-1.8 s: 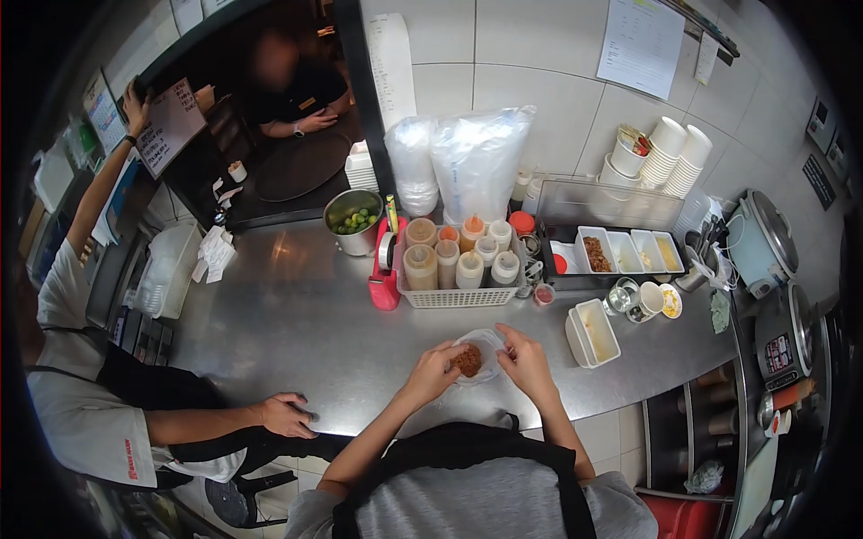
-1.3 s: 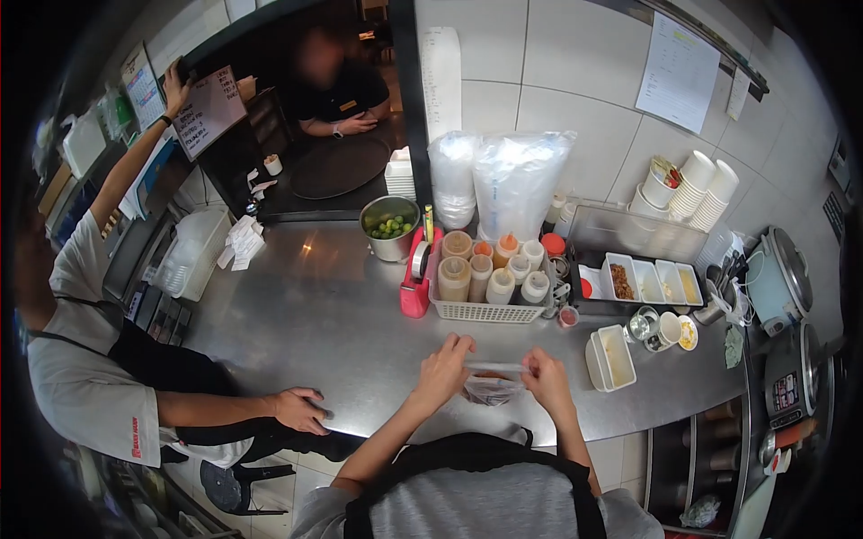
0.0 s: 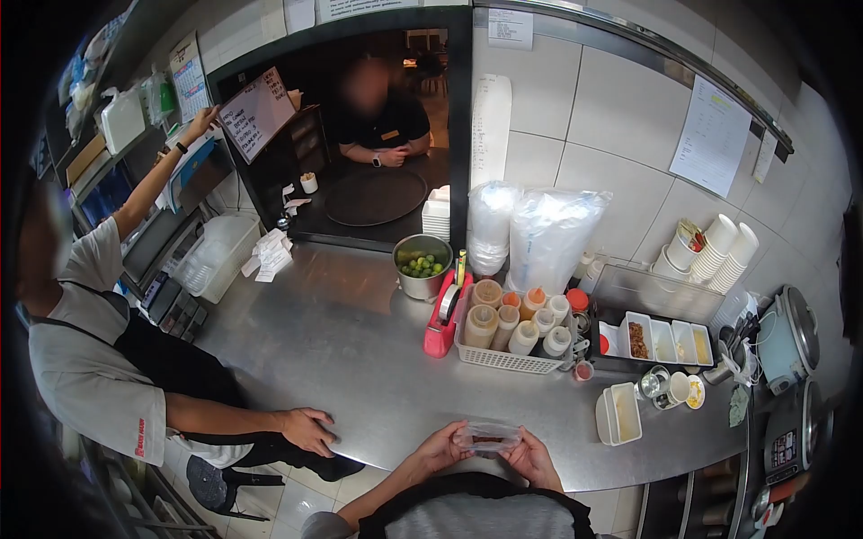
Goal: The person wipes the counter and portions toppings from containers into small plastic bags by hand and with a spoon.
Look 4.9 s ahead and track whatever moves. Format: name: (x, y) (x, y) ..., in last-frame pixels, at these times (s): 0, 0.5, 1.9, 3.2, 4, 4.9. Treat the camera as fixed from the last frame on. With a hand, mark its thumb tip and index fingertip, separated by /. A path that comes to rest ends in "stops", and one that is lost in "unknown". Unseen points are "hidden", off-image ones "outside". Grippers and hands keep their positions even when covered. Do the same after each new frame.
small clear plastic bag of brown topping: (487, 438) (486, 433) (496, 429) (506, 433) (508, 434) (493, 439)
left hand: (463, 422)/(472, 430) (460, 428)/(456, 423) (481, 430)/(483, 414) (494, 435)/(510, 417) (498, 443)/(509, 425) (484, 445)/(497, 424)
right hand: (522, 428)/(510, 429) (512, 431)/(513, 419) (513, 425)/(516, 411) (524, 427)/(537, 389) (523, 433)/(535, 399) (517, 435)/(518, 400)

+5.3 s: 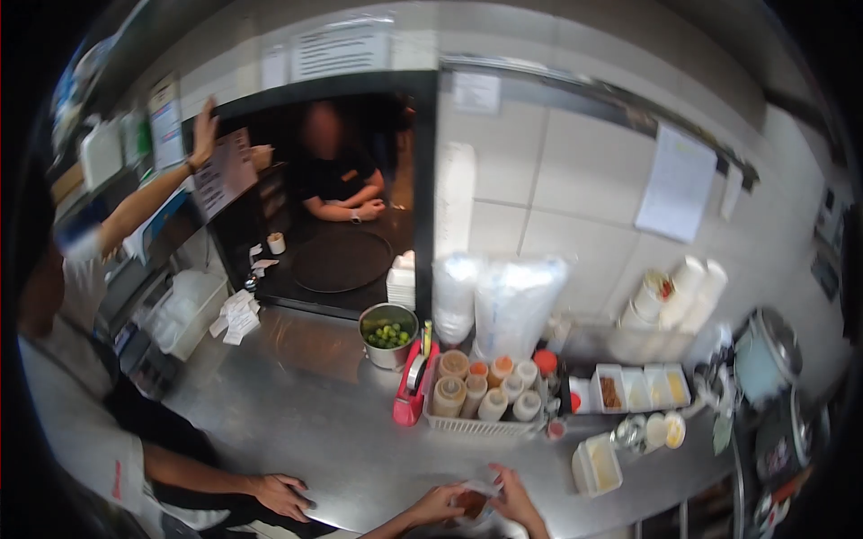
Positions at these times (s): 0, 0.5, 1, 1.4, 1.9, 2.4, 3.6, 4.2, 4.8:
small clear plastic bag of brown topping: (472, 503) (506, 491) (586, 448) (591, 436) stops
white rectangular tub with yellowish-brown residue: (600, 464) (600, 464) (636, 469) stops
white rectangular tub with green onion bits: (634, 388) (634, 388) (634, 388) (634, 388) (634, 388) (617, 389) (575, 441) (536, 459) (609, 476)
left hand: (464, 512)/(474, 493) (503, 497)/(516, 480) (591, 454)/(596, 432) (594, 448)/(594, 426) (486, 520)/(480, 505) (476, 523)/(469, 509) (543, 451)/(526, 434) (503, 468)/(495, 449) (563, 471)/(561, 470)
right hand: (487, 496)/(495, 464) (617, 467)/(620, 455) (644, 482)/(641, 470) (664, 429)/(663, 421) (590, 389)/(599, 381) (601, 373)/(605, 376) (553, 463)/(553, 459) (535, 464)/(530, 449) (619, 467)/(628, 453)

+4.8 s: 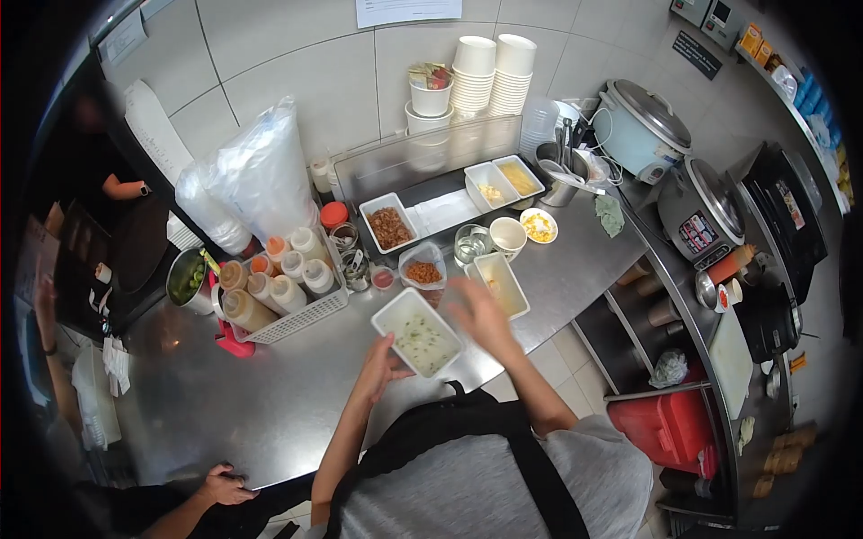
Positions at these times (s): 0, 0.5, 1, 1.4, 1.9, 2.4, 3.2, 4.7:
white rectangular tub with yellowish-brown residue: (500, 284) (502, 276) (459, 309) (445, 341) (501, 280) (491, 288) stops
white rectangular tub with green onion bits: (418, 333) (441, 346) (441, 346) (441, 346) (495, 287) (484, 292) stops
white rectangular tub for pale minced topping: (488, 187) (488, 187) (488, 187) (488, 187) (488, 187) (488, 187) (443, 170) (372, 336)
left hand: (389, 334)/(399, 328) (450, 357)/(451, 347) (407, 360)/(409, 355) (404, 370)/(405, 364) (428, 350)/(433, 345) (485, 293)/(492, 280) (259, 501)/(198, 435) (186, 191)/(187, 178)
right hand: (451, 306)/(454, 285) (499, 295)/(503, 287) (458, 343)/(464, 338) (449, 336)/(455, 307) (518, 275)/(519, 250) (532, 240)/(535, 232) (460, 194)/(464, 187) (614, 296)/(615, 289)

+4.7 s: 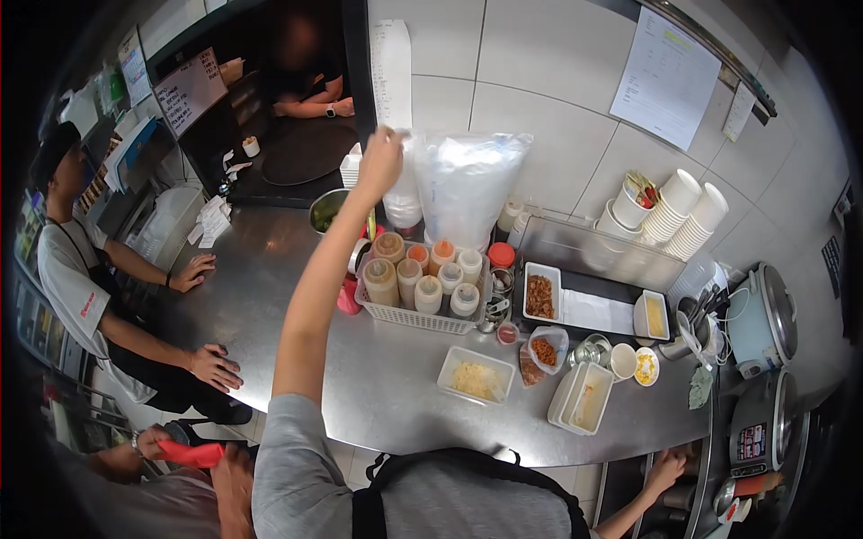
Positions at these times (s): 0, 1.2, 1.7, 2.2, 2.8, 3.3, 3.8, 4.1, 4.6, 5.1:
white rectangular tub for pale minced topping: (475, 376) (475, 376) (475, 376) (475, 376) (475, 376) (475, 376) (477, 378) (484, 385) stops
small clear plastic bag for pale topping: hidden (575, 307) (459, 442) (467, 438) (463, 432) (466, 417) (422, 333) (445, 333) (452, 326) (459, 324)
small white plastic spoon: hidden hidden hidden hidden hidden hidden hidden hidden (480, 378) (491, 393)
left hand: (401, 151)/(408, 141) (504, 415)/(491, 370) (464, 427)/(449, 423) (444, 412)/(457, 410) (425, 448)/(447, 435) (442, 439)/(438, 435) (451, 366)/(448, 351) (453, 376)/(461, 362) (451, 369)/(465, 351) (459, 368)/(470, 359)
right hand: (664, 459)/(668, 454) (522, 387)/(535, 326) (481, 460)/(473, 442) (514, 424)/(480, 417) (489, 400)/(491, 414) (492, 387)/(490, 394) (502, 383)/(501, 378) (486, 395)/(480, 389) (498, 394)/(495, 391) (502, 404)/(494, 393)

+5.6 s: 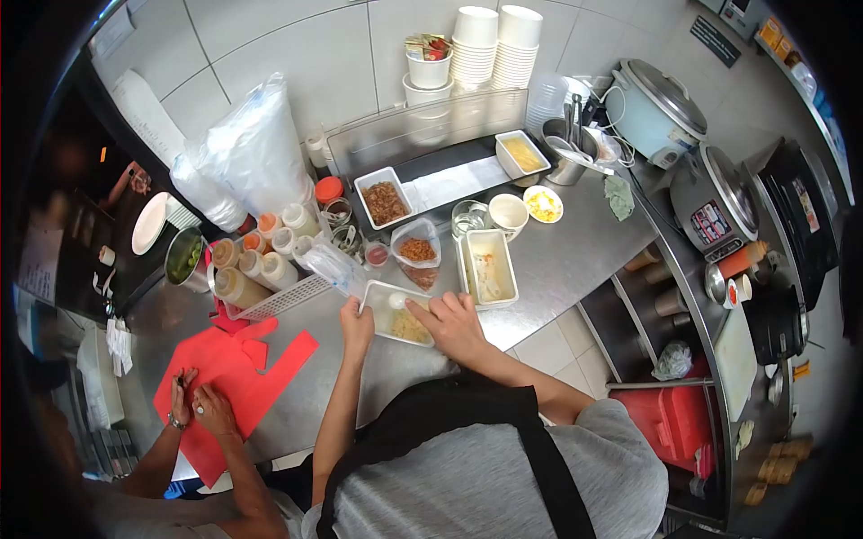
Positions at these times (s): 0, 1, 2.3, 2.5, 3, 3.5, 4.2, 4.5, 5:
white rectangular tub for pale minced topping: (399, 315) (400, 310) (395, 322) (393, 306) (382, 303) (399, 287) (353, 305) (317, 308) (313, 315)
small clear plastic bag for pale topping: (336, 268) (373, 343) (334, 336) (346, 334) (359, 341) (358, 327) (368, 325) stops
small white plastic spoon: (402, 305) (488, 280) (488, 280) (488, 280) (488, 280) hidden hidden hidden (508, 241)
left hand: (366, 307)/(370, 292) (371, 341)/(369, 321) (344, 355)/(333, 327) (369, 353)/(361, 319) (393, 348)/(382, 307) (385, 340)/(368, 302) (334, 309)/(370, 290) (298, 318)/(328, 293) (291, 328)/(316, 297)
right hand: (432, 321)/(415, 305) (424, 304)/(426, 294) (416, 344)/(406, 285) (401, 338)/(409, 269) (395, 333)/(390, 266) (407, 310)/(410, 249) (424, 283)/(422, 263) (497, 276)/(502, 270) (509, 260)/(511, 260)

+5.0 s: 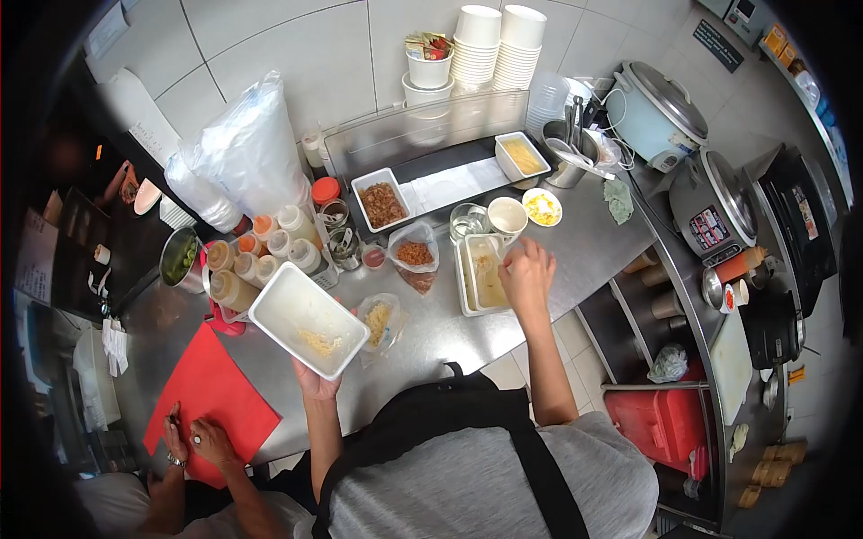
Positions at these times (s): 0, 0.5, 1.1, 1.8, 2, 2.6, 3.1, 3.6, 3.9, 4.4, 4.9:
white rectangular tub for pale minced topping: (309, 321) (322, 324) (332, 306) (331, 302) (336, 301) (335, 307) (340, 308) (343, 316) (353, 317) (343, 305) (442, 329)
small white plastic spoon: (507, 247) (505, 267) (350, 299) (344, 288) (337, 307) (334, 300) (354, 313) (372, 311) (384, 309) (404, 306) (487, 277)
left hand: (287, 334)/(312, 302) (284, 349)/(316, 304) (328, 331)/(316, 304) (346, 333)/(310, 303) (351, 331)/(314, 302) (351, 336)/(313, 309) (361, 335)/(312, 303) (361, 345)/(317, 305) (365, 342)/(323, 304) (363, 334)/(318, 303) (422, 340)/(395, 308)
right hand: (508, 266)/(510, 266) (516, 273)/(519, 271) (371, 298)/(366, 292) (373, 302)/(360, 292) (363, 316)/(352, 307) (362, 311)/(348, 300) (376, 319)/(364, 311) (375, 323)/(363, 318) (383, 317)/(378, 313) (436, 311)/(428, 305) (506, 282)/(509, 258)

